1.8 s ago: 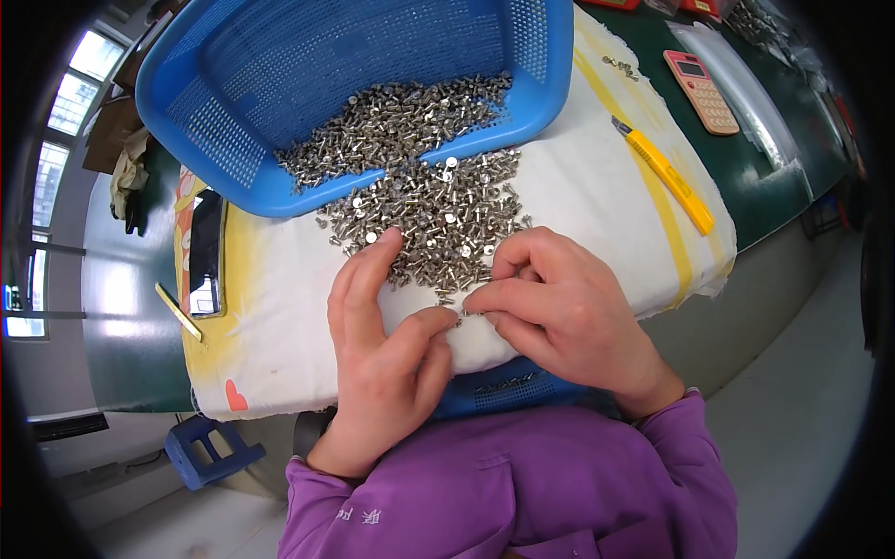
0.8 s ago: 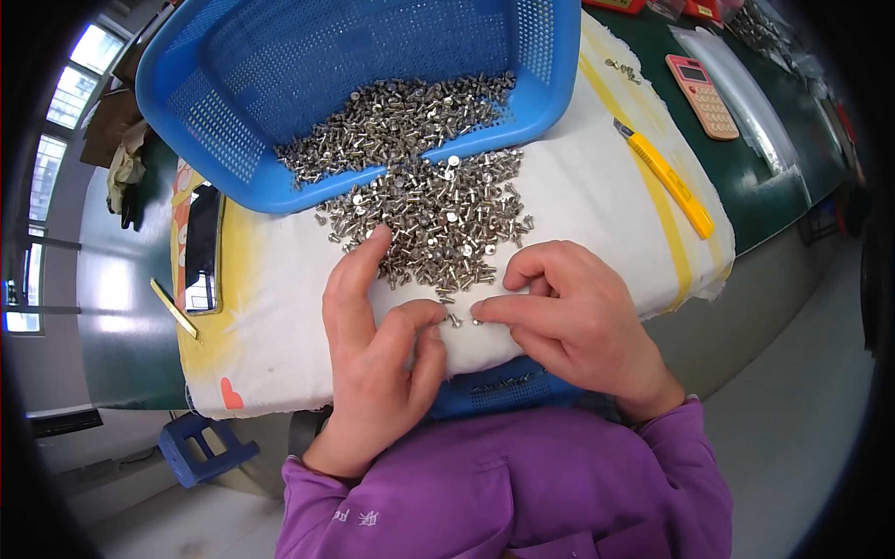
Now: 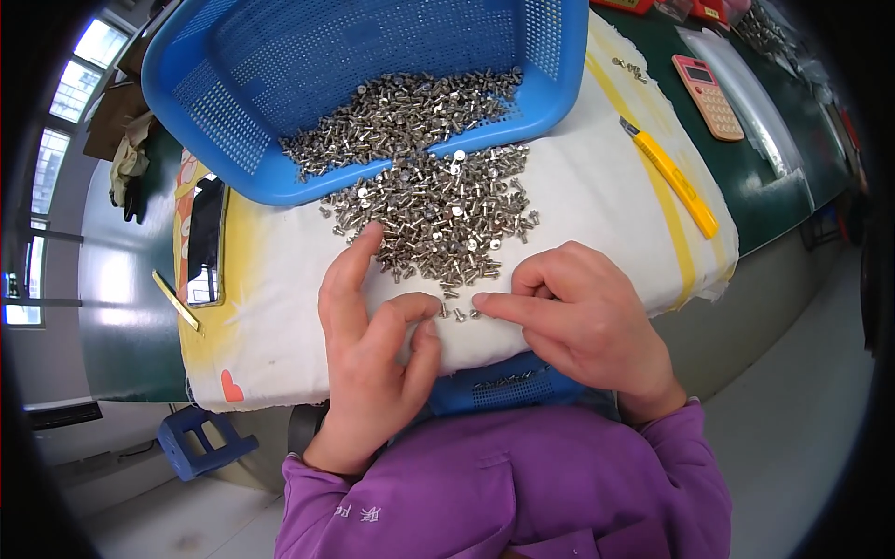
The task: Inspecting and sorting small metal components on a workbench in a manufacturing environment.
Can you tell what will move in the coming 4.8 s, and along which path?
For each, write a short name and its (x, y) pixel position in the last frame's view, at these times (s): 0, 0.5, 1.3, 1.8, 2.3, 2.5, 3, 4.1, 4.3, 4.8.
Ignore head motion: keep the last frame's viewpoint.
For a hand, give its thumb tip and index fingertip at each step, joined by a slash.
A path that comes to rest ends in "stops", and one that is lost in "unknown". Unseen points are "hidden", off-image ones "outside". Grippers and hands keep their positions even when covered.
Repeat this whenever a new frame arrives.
small bunch of silver screws: (459, 314) (458, 316) (460, 314) (455, 316) (452, 318) (451, 318) (476, 353) hidden hidden hidden
left hand: (418, 327)/(425, 311) (418, 328)/(422, 317) (423, 326)/(425, 313) (423, 326)/(425, 312) (425, 327)/(427, 314) (424, 327)/(426, 313) (446, 359)/(454, 349) (440, 323)/(428, 311) (445, 327)/(427, 315) (430, 326)/(425, 315)
right hand: (529, 321)/(484, 301) (526, 321)/(482, 298) (522, 321)/(484, 305) (511, 319)/(470, 300) (509, 319)/(465, 304) (506, 322)/(468, 304) (514, 342)/(482, 334) (500, 305)/(498, 293) (497, 310)/(493, 296) (495, 313)/(501, 294)

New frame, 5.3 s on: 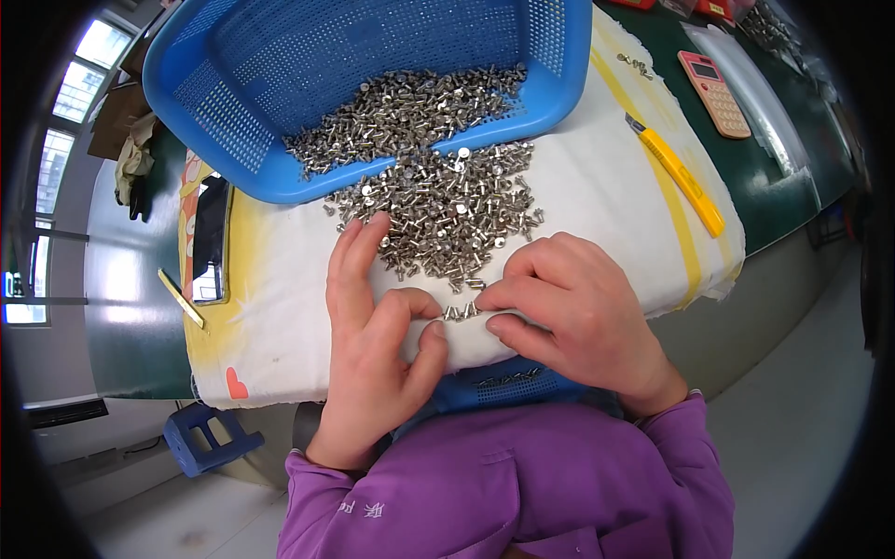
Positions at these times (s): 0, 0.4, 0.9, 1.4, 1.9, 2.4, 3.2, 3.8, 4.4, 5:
small bunch of silver screws: (460, 312) (458, 312) (467, 314) (480, 346) hidden hidden hidden hidden hidden hidden
small bunch of silver screws: hidden hidden hidden hidden (464, 283) (464, 302) (452, 303) (457, 302) (462, 304) (479, 302)
left hand: (425, 324)/(424, 312) (423, 320)/(423, 310) (429, 326)/(434, 316) (448, 350)/(457, 339) (447, 318)/(450, 280) (441, 319)/(438, 301) (421, 313)/(420, 301) (426, 316)/(428, 302) (429, 316)/(432, 300) (439, 326)/(452, 300)
right hand: (497, 325)/(497, 308) (502, 326)/(488, 307) (511, 311)/(497, 298) (521, 329)/(489, 321) (497, 302)/(490, 285) (489, 306)/(495, 293) (498, 310)/(495, 297) (500, 301)/(485, 282) (511, 307)/(493, 289) (507, 304)/(497, 291)

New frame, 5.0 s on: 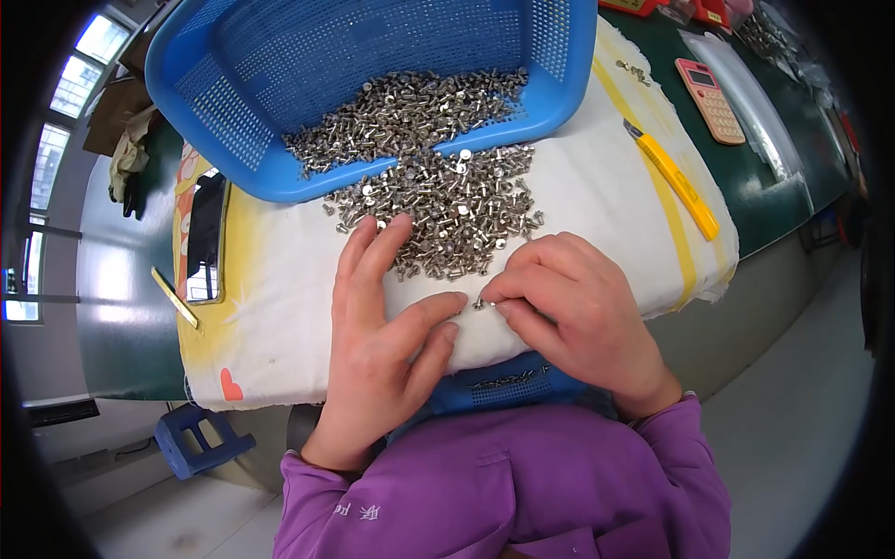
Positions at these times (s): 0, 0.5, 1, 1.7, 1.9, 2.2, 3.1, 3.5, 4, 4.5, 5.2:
small bunch of silver screws: (478, 303) (453, 310) (459, 309) hidden hidden hidden hidden hidden hidden hidden hidden
small bunch of silver screws: hidden hidden hidden hidden (461, 288) (467, 300) (461, 314) stops
left hand: (437, 327)/(451, 301) (424, 318)/(427, 304) (417, 318)/(422, 309) (449, 328)/(444, 268) (448, 326)/(444, 275) (448, 328)/(442, 291) (425, 322)/(436, 308) (428, 323)/(429, 306) (429, 331)/(435, 314) (422, 327)/(421, 308) (430, 331)/(428, 311)
right hand: (506, 305)/(496, 292) (495, 316)/(483, 302) (496, 312)/(468, 295) (507, 289)/(488, 256) (494, 299)/(482, 274) (494, 303)/(489, 284) (505, 300)/(501, 293) (490, 320)/(497, 310) (490, 317)/(494, 303) (495, 321)/(484, 310) (510, 314)/(478, 307)

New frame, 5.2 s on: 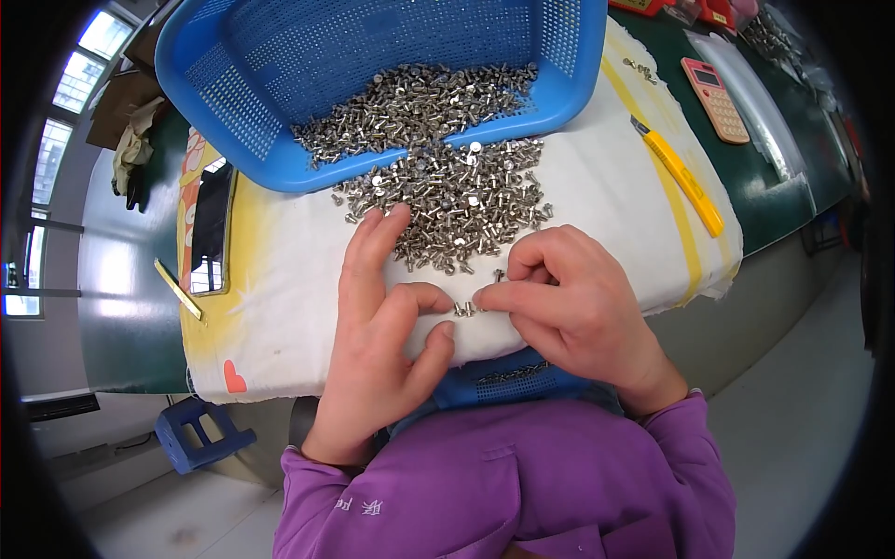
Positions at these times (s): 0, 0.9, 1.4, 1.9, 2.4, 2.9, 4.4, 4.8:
small bunch of silver screws: (466, 309) (477, 314) (489, 307) (479, 313) (467, 312) (468, 312) hidden hidden
left hand: (437, 323)/(437, 302) (443, 332)/(451, 311) (444, 334)/(464, 311) (442, 328)/(447, 313) (442, 325)/(446, 300) (444, 326)/(445, 302) (450, 313)/(448, 276) (457, 310)/(464, 277)
right hand: (518, 306)/(487, 299) (525, 304)/(491, 299) (544, 293)/(516, 287) (532, 304)/(503, 298) (518, 316)/(487, 304) (524, 307)/(489, 299) (496, 301)/(493, 270) (499, 296)/(501, 276)

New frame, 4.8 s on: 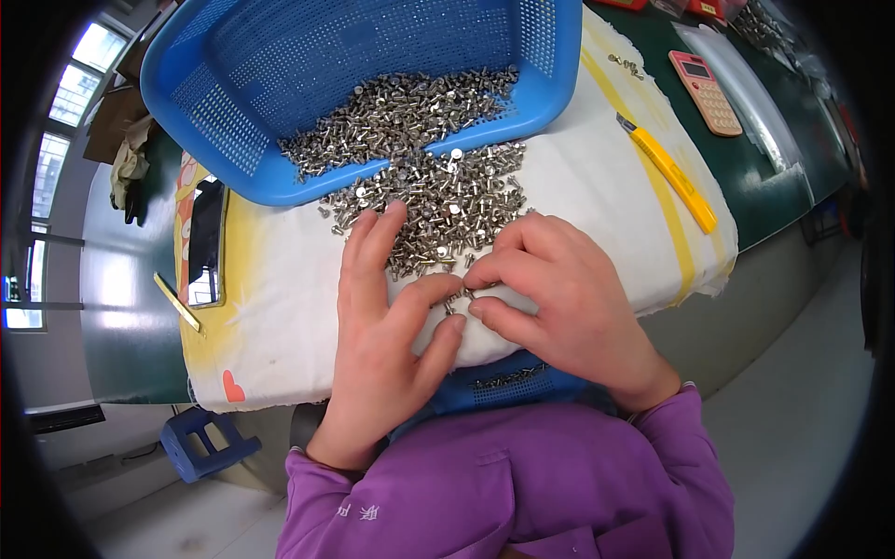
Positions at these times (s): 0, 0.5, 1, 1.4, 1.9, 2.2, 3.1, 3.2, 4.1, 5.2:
left hand: (445, 317)/(450, 284) (429, 311)/(431, 294) (432, 313)/(426, 302) (417, 315)/(418, 302) (417, 319)/(415, 307) (413, 318)/(412, 310) (424, 322)/(430, 305) (424, 322)/(429, 306) (427, 325)/(431, 309) (426, 329)/(447, 302)
right hand: (485, 302)/(486, 283) (481, 309)/(483, 295) (475, 309)/(476, 299) (475, 306)/(485, 291) (492, 299)/(487, 286) (495, 303)/(471, 289) (510, 293)/(466, 285) (509, 295)/(465, 288) unknown

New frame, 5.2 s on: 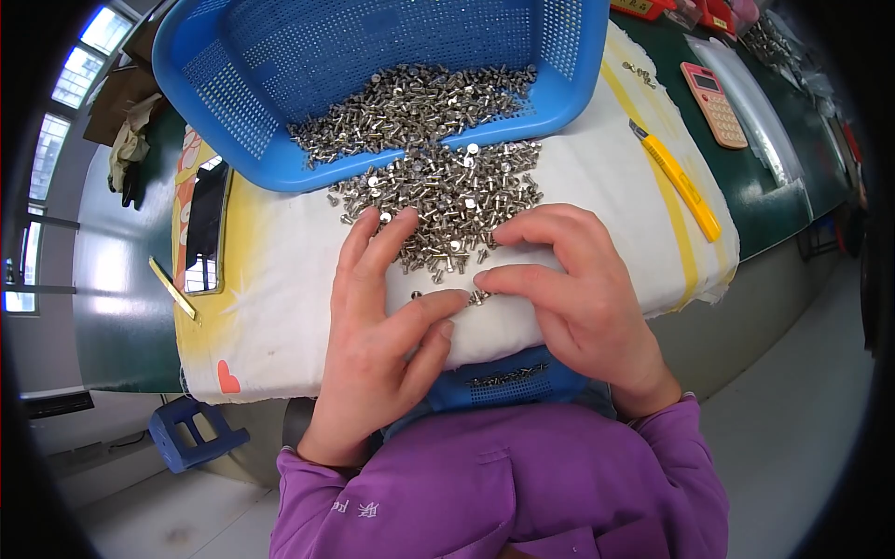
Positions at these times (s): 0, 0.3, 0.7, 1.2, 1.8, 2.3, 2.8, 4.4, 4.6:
small bunch of silver screws: (477, 296) (478, 295) (481, 295) (488, 357) hidden hidden hidden hidden hidden
small bunch of silver screws: hidden hidden hidden hidden (468, 280) (479, 295) (481, 300) (470, 304) (471, 306)
left hand: (431, 325)/(455, 297) (434, 326)/(457, 293) (439, 324)/(463, 286) (457, 363)/(472, 344) (458, 303)/(456, 253) (454, 312)/(457, 283) (459, 318)/(460, 296) (435, 322)/(438, 305) (433, 319)/(441, 304)
right hand: (538, 287)/(492, 277) (538, 287)/(497, 274) (533, 285)/(497, 272) (519, 339)/(505, 326) (482, 303)/(475, 262) (497, 303)/(500, 283) (500, 306)/(504, 288) (512, 315)/(481, 295) (511, 317)/(480, 294)

